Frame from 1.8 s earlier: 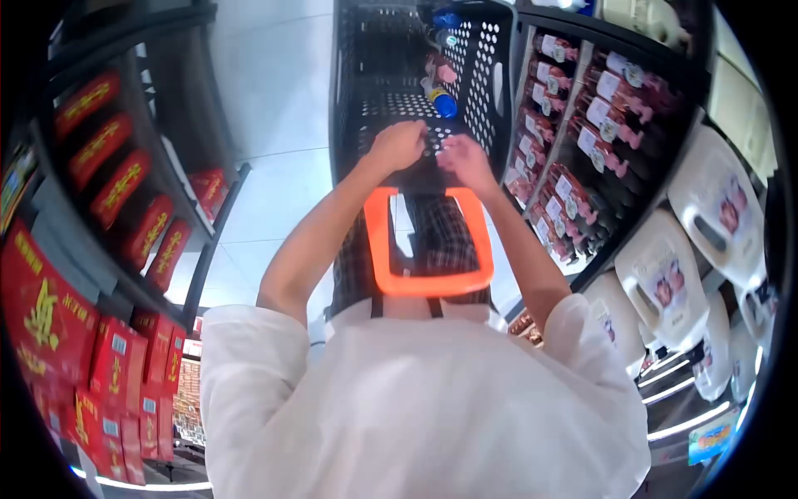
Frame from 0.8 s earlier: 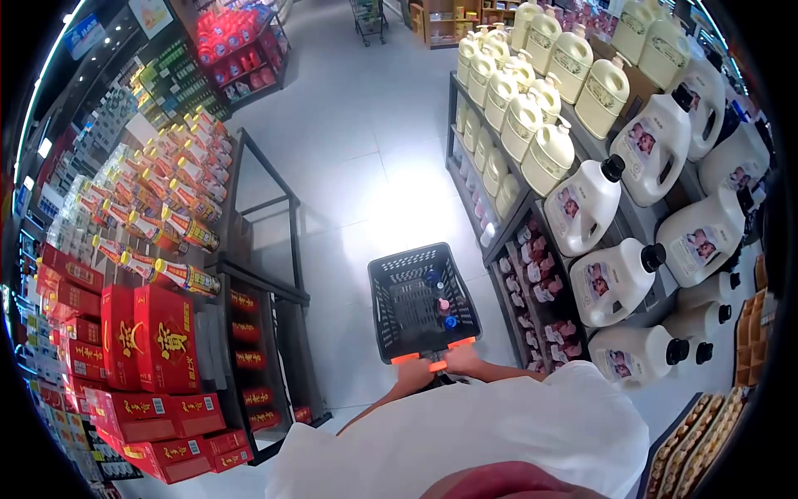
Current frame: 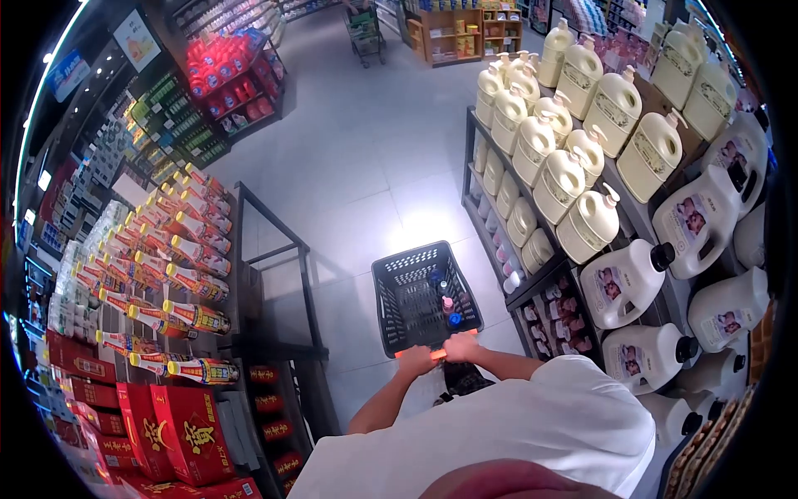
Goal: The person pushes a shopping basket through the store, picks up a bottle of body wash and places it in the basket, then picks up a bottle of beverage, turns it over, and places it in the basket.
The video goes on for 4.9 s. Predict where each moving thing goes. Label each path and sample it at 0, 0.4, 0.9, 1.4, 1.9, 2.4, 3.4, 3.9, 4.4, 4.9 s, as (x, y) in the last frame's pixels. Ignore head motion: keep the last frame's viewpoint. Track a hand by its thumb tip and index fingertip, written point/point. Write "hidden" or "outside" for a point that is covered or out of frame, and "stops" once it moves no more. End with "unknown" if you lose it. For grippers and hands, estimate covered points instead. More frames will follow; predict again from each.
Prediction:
black shopping basket with orange handle: (426, 301) (421, 250) (409, 212) (394, 177) (394, 151) (400, 122) (407, 86) (430, 77) (455, 70) (473, 58)
left hand: (437, 359)/(428, 358) (420, 307)/(411, 304) (407, 262)/(400, 260) (395, 213)/(392, 213) (391, 178)/(389, 180) (388, 146)/(385, 148) (389, 99)/(389, 100) (403, 83)/(404, 83) (425, 69)/(426, 70) (449, 56)/(449, 59)
right hand: (449, 356)/(453, 352) (433, 303)/(436, 301) (416, 258)/(421, 256) (405, 216)/(413, 216) (399, 182)/(406, 182) (394, 144)/(400, 145) (395, 104)/(401, 105) (408, 87)/(412, 89) (428, 69)/(431, 72) (451, 61)/(455, 65)

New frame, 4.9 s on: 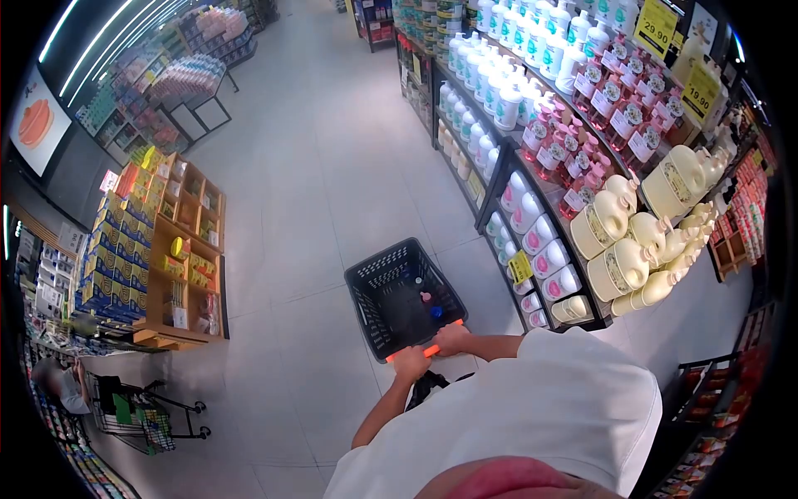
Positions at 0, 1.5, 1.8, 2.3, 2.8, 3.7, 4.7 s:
black shopping basket with orange handle: (404, 301) (350, 169) (344, 151) (334, 121) (335, 96) (308, 30) (338, 45)
left hand: (427, 358)/(422, 356) (355, 213)/(353, 210) (346, 185)/(344, 187) (338, 144)/(336, 148) (334, 117)/(332, 120) outside (330, 59)/(332, 55)
right hand: (437, 353)/(445, 345) (360, 206)/(369, 202) (357, 184)/(364, 183) (347, 144)/(353, 144) (340, 115)/(345, 115) (336, 82)/(340, 83) (334, 56)/(338, 57)

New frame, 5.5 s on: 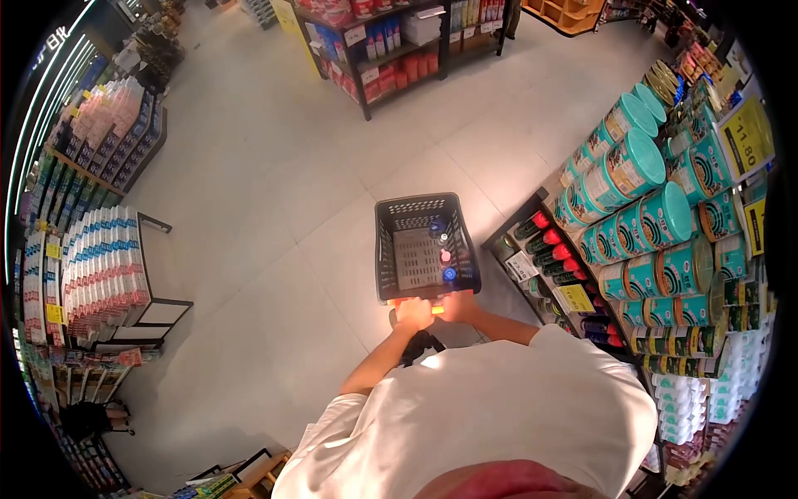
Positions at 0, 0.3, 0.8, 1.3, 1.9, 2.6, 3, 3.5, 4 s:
black shopping basket with orange handle: (426, 248) (419, 220) (434, 176) (456, 144) (478, 109) (506, 87) (527, 84) (542, 78) (553, 64)
left hand: (430, 315)/(423, 311) (422, 284)/(418, 280) (409, 230)/(407, 228) (416, 179)/(415, 172) (437, 131)/(434, 130) (473, 98)/(470, 98) (492, 90)/(490, 88) (508, 84)/(506, 85) (533, 67)/(533, 70)
right hand: (441, 312)/(448, 307) (431, 289)/(441, 280) (423, 231)/(432, 231) (424, 185)/(431, 185) (443, 133)/(450, 137) (476, 105)/(481, 109) (495, 91)/(500, 97) (515, 82)/(519, 87) (534, 75)/(538, 79)

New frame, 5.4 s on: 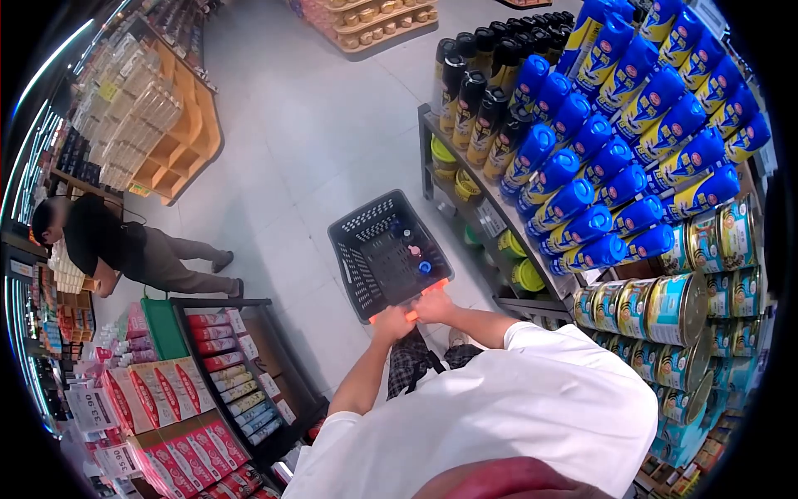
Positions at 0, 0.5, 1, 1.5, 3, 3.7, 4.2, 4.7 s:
black shopping basket with orange handle: (388, 256) (349, 210) (336, 169) (342, 123) (374, 48) (414, 27) (437, 16) (456, 10)
left hand: (414, 321)/(404, 318) (379, 265)/(373, 263) (354, 219)/(352, 216) (338, 171)/(333, 171) (344, 71)/(344, 73) (376, 36)/(375, 37) (405, 22)/(405, 25) (429, 14)/(430, 17)
right hand: (419, 316)/(423, 308) (387, 262)/(394, 257) (366, 221)/(370, 215) (344, 167)/(350, 164) (349, 75)/(355, 74) (378, 41)/(382, 42) (408, 30)/(414, 31) (432, 20)/(438, 21)

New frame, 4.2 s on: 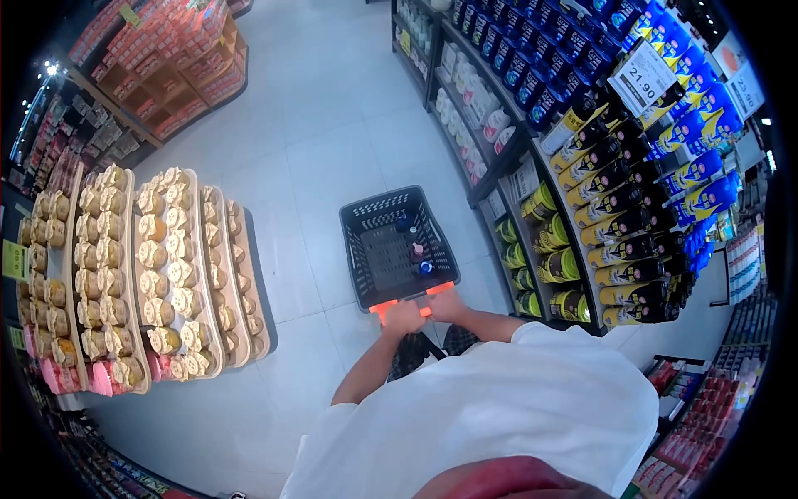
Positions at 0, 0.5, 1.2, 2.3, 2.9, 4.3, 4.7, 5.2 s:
black shopping basket with orange handle: (397, 248) (381, 203) (370, 128) (337, 58) (342, 30) outside outside outside
left hand: (422, 317)/(413, 314) (408, 265)/(400, 264) (373, 177)/(366, 176) (338, 83)/(336, 84) (334, 53)/(332, 55) (334, 3)/(332, 5) outside outside
right hand: (430, 314)/(434, 304) (415, 264)/(418, 254) (382, 170)/(384, 169) (348, 88)/(353, 85) (344, 47)/(347, 48) (339, 5)/(344, 5) outside outside

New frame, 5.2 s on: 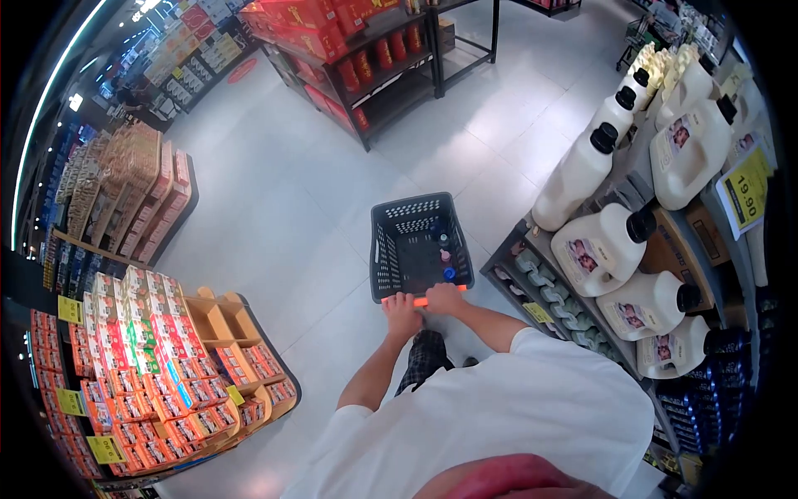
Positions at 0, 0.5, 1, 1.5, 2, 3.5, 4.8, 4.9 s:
black shopping basket with orange handle: (419, 248) (408, 180) (436, 130) (463, 104) (479, 82) (553, 53) (573, 30) (573, 28)
left hand: (415, 314)/(412, 300) (397, 238)/(397, 222) (405, 170)/(408, 156) (427, 130)/(431, 122) (454, 100)/(454, 101) (537, 60)/(534, 62) (574, 40)/(569, 41) (576, 37)/(570, 38)
right hand: (427, 309)/(435, 302) (411, 235)/(420, 234) (415, 171)/(423, 173) (435, 128)/(442, 131) (458, 107)/(464, 112) (542, 67)/(545, 71) (576, 42)/(580, 43) (577, 41)/(580, 42)

